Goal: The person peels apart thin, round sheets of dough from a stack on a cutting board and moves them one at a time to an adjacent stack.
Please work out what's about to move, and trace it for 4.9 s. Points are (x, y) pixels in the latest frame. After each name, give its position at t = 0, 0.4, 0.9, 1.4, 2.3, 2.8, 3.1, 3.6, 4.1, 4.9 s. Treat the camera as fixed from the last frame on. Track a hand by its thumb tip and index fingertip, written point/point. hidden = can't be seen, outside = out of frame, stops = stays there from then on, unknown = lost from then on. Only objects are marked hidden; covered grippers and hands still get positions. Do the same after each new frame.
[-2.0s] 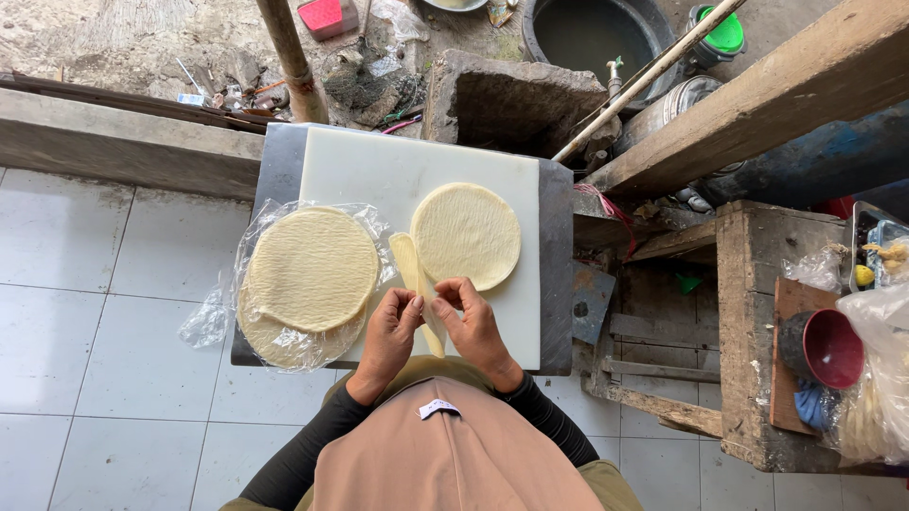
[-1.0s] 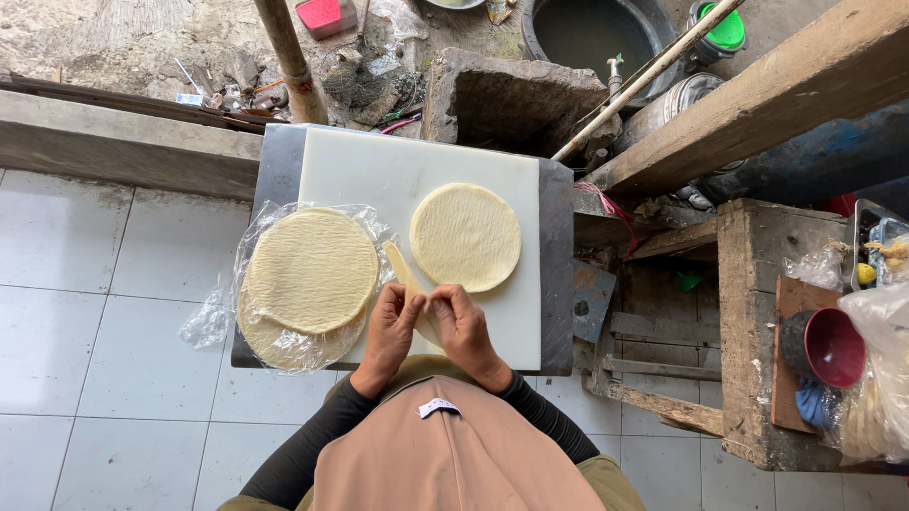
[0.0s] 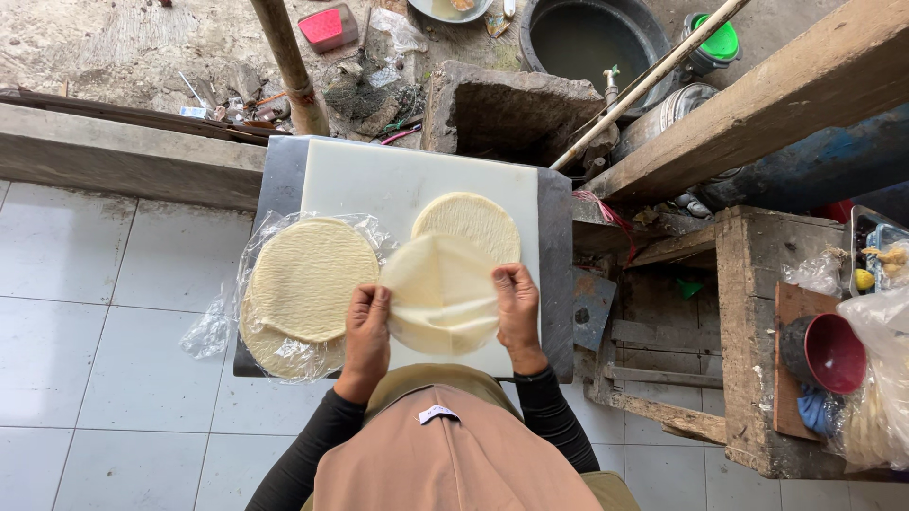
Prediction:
thin bunch of round dough sheets: (416, 292) (402, 302) (340, 294) (338, 297) (338, 299) (336, 299) (356, 298) (400, 282) (402, 284) (395, 290)
thin round dough sheet: (469, 294) (498, 299) (525, 287) (520, 312) (458, 252) stops
left hand: (380, 290)/(388, 293) (341, 289)/(348, 291) (274, 291)/(283, 295) (290, 296)/(291, 302) (288, 300)/(290, 306) (285, 300)/(289, 305) (333, 299)/(338, 302) (410, 307)/(415, 300) (421, 316)/(416, 315) (421, 324)/(418, 321)
right hand: (496, 273)/(493, 277) (548, 272)/(543, 276) (587, 276)/(584, 279) (528, 277)/(524, 283) (507, 229)/(509, 230) (502, 234)/(518, 221) (451, 276)/(450, 269) (419, 325)/(423, 308) (436, 314)/(427, 314) (429, 320)/(427, 318)

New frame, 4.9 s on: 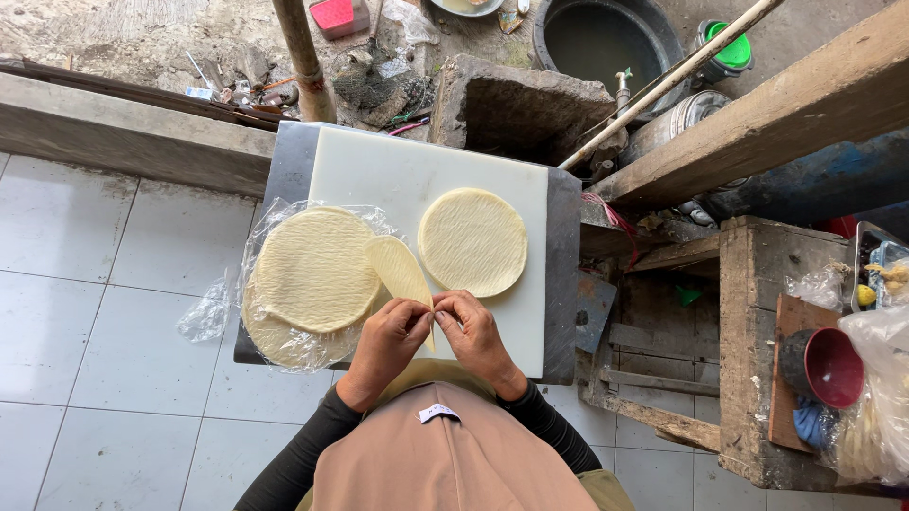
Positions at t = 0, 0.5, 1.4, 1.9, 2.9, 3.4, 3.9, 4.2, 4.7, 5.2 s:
thin bunch of round dough sheets: (405, 281) (408, 285) (410, 287) (409, 290) (412, 290) (412, 288) (416, 294) (415, 292) (425, 286) (402, 281)
thin round dough sheet: hidden hidden hidden hidden hidden hidden (450, 306) (449, 311) (450, 312) (484, 283)
left hand: (429, 317)/(426, 313) (427, 316)/(428, 311) (434, 318)/(434, 314) (431, 318)/(426, 317) (424, 316)/(420, 313) (427, 314)/(425, 313) (414, 294)/(407, 302) (408, 287)/(405, 287) (431, 283)/(434, 289) (368, 263)/(375, 270)
right hand: (438, 313)/(436, 312) (441, 311)/(437, 310) (446, 316)/(447, 313) (443, 315)/(443, 314) (446, 310)/(441, 306) (440, 299)/(434, 296) (463, 285)/(457, 281) (456, 293)/(452, 289) (449, 286)/(451, 287) (521, 265)/(512, 270)

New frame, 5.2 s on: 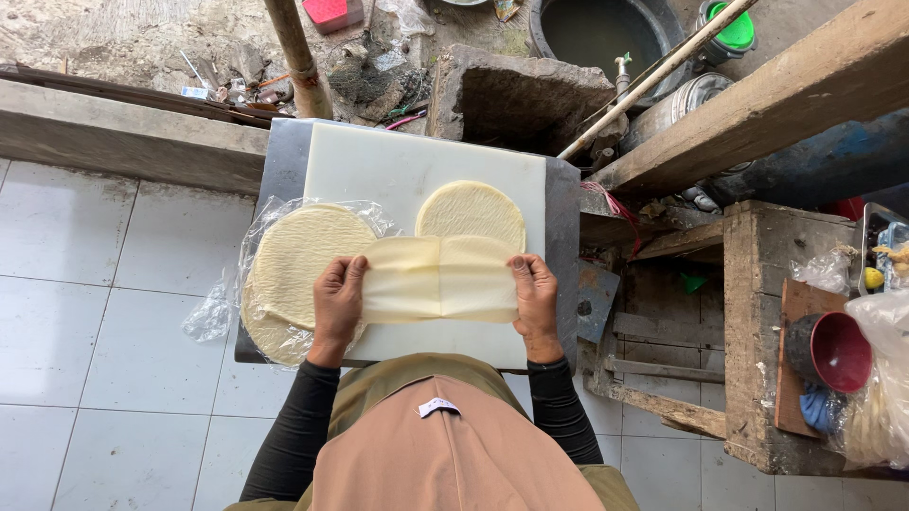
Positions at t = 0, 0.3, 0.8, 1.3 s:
thin bunch of round dough sheets: (398, 280) (387, 278) (345, 285) (346, 287)
thin round dough sheet: (480, 280) (494, 277) (587, 271) (453, 250)
left hand: (362, 262)/(370, 269) (335, 260)/(344, 265) (301, 276)/(305, 285) (302, 277)/(307, 286)
right hand: (517, 260)/(508, 266) (546, 258)/(536, 265) (583, 251)/(573, 253) (495, 208)/(490, 212)

